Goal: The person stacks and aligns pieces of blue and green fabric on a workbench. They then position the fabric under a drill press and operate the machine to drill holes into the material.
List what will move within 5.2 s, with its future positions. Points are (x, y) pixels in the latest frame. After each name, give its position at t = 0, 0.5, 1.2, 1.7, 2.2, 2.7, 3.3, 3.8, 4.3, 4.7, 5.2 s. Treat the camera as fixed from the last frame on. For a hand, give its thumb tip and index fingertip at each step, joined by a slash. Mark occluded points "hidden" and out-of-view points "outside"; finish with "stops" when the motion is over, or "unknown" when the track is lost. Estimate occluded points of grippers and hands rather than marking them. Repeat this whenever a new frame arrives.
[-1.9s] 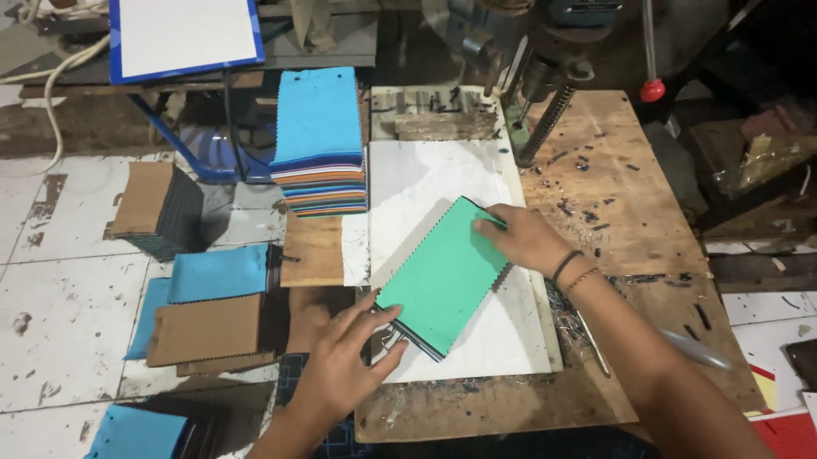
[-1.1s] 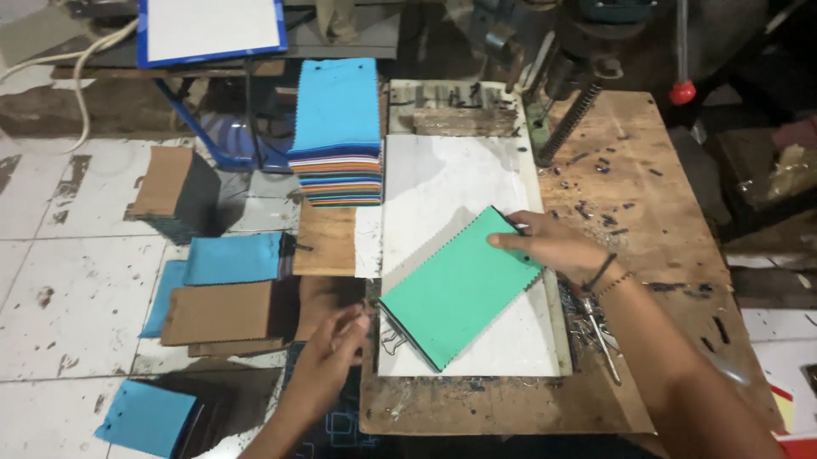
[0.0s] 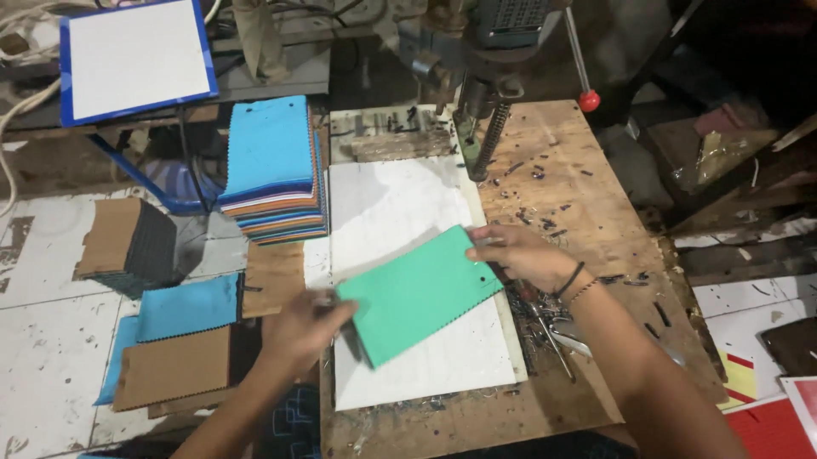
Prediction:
clipped green-topped fabric swatch stack: (419, 295) (445, 207) (425, 178) stops
left hand: (361, 301)/(333, 296) (392, 183)/(361, 175) (378, 157)/(348, 149) (386, 215)/(387, 183) (417, 209)/(397, 159) (410, 212)/(379, 165) (389, 209)/(379, 166) (425, 211)/(392, 157) (419, 215)/(385, 161) stops
right hand: (467, 253)/(468, 238) (497, 191)/(502, 185) (485, 166)/(482, 164) (488, 166)/(482, 166) (486, 166)/(482, 164) (481, 165)/(480, 164) (486, 167)/(484, 164) (487, 163)/(483, 166) (485, 167)/(482, 168) (488, 170)/(483, 166) (480, 163)/(476, 159)

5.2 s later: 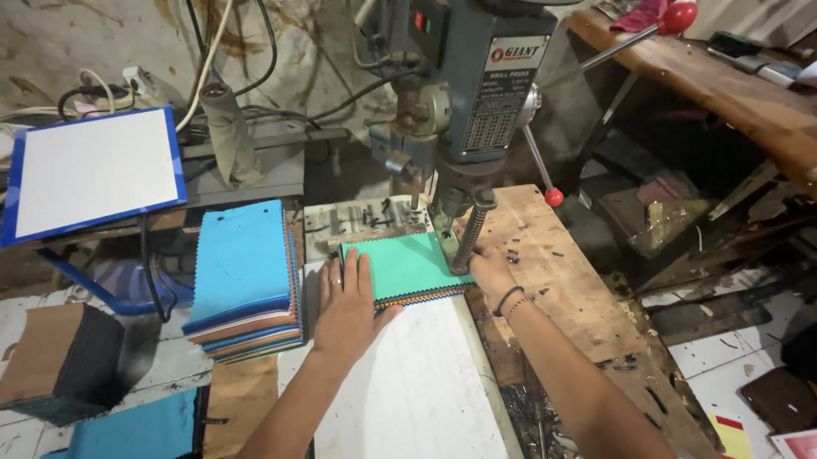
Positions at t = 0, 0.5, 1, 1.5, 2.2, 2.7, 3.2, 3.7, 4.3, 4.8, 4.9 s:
drill press feed handle with red knobs: (527, 128) (527, 128) (527, 128) (527, 128) (527, 128) (537, 105) (550, 111) (554, 97) (548, 94) (554, 97) (555, 97)
left hand: (401, 311)/(363, 260) (408, 304)/(365, 258) (363, 264)/(359, 254) (364, 266)/(360, 252) (350, 266)/(346, 251) (351, 265)/(348, 252) stops
right hand: (458, 254)/(453, 247) (456, 254)/(452, 247) (457, 253)/(451, 246) (456, 253)/(451, 248) (461, 256)/(458, 259) (569, 39)/(614, 61) (556, 39)/(527, 58) outside (673, 24)/(647, 48) (594, 69)/(648, 125) (580, 79)/(627, 131)

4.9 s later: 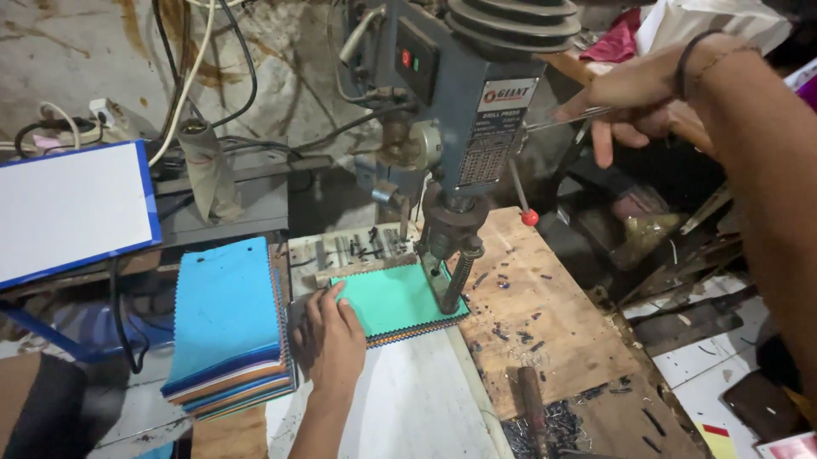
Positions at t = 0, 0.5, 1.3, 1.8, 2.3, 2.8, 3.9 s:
drill press feed handle with red knobs: (537, 129) (532, 129) (525, 136) (526, 137) stops
right hand: (563, 115)/(611, 164) (567, 101)/(611, 139) (591, 118)/(593, 160) (594, 125)/(611, 170) (595, 128)/(622, 171) (592, 134)/(615, 173) (586, 141)/(613, 189)

